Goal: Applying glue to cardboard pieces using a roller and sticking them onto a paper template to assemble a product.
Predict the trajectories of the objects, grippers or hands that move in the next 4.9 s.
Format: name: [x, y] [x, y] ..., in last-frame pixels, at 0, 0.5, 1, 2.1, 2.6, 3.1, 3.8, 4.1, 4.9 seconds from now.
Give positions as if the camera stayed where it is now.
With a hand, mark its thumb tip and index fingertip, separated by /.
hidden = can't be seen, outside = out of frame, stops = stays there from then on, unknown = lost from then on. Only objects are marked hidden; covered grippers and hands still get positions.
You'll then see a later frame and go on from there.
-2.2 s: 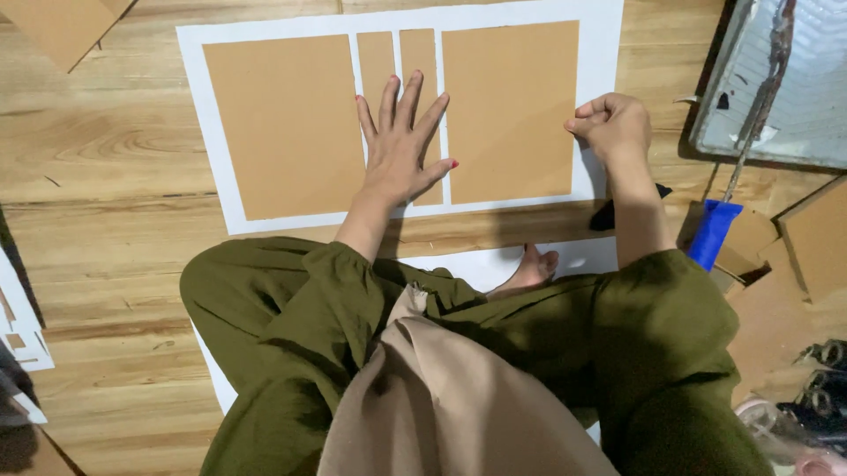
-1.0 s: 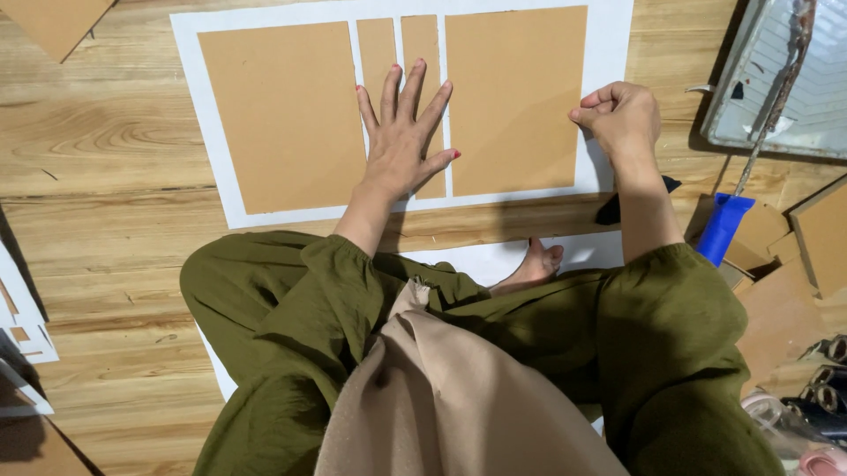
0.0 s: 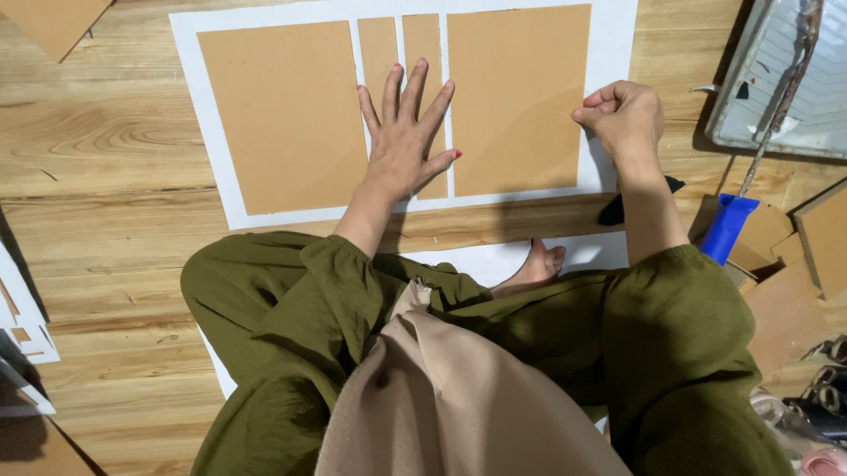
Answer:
white paper template with glued cardboard panels: [405, 106] [405, 108] [403, 107] [393, 106] [390, 108] stops
left hand: [457, 155]/[450, 83] [458, 156]/[451, 84] [464, 153]/[446, 83] [448, 191]/[431, 127] stops
right hand: [579, 114]/[590, 109] [578, 115]/[589, 112] [579, 111]/[589, 108] [515, 194]/[535, 125] [517, 195]/[543, 127] stops

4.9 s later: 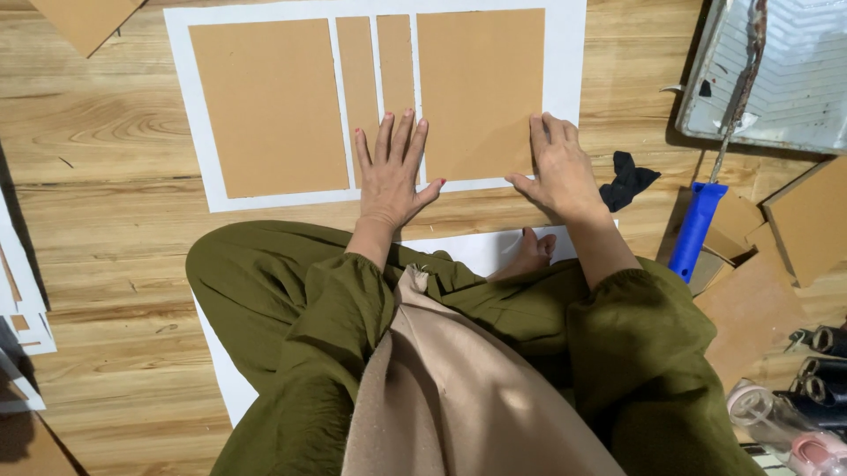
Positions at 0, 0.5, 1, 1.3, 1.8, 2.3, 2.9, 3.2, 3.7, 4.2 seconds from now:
right hand: [511, 182]/[537, 118] [512, 182]/[537, 118] [511, 181]/[537, 119] [513, 179]/[539, 115] [531, 168]/[542, 100] [399, 190]/[410, 128] [407, 181]/[418, 122] stops

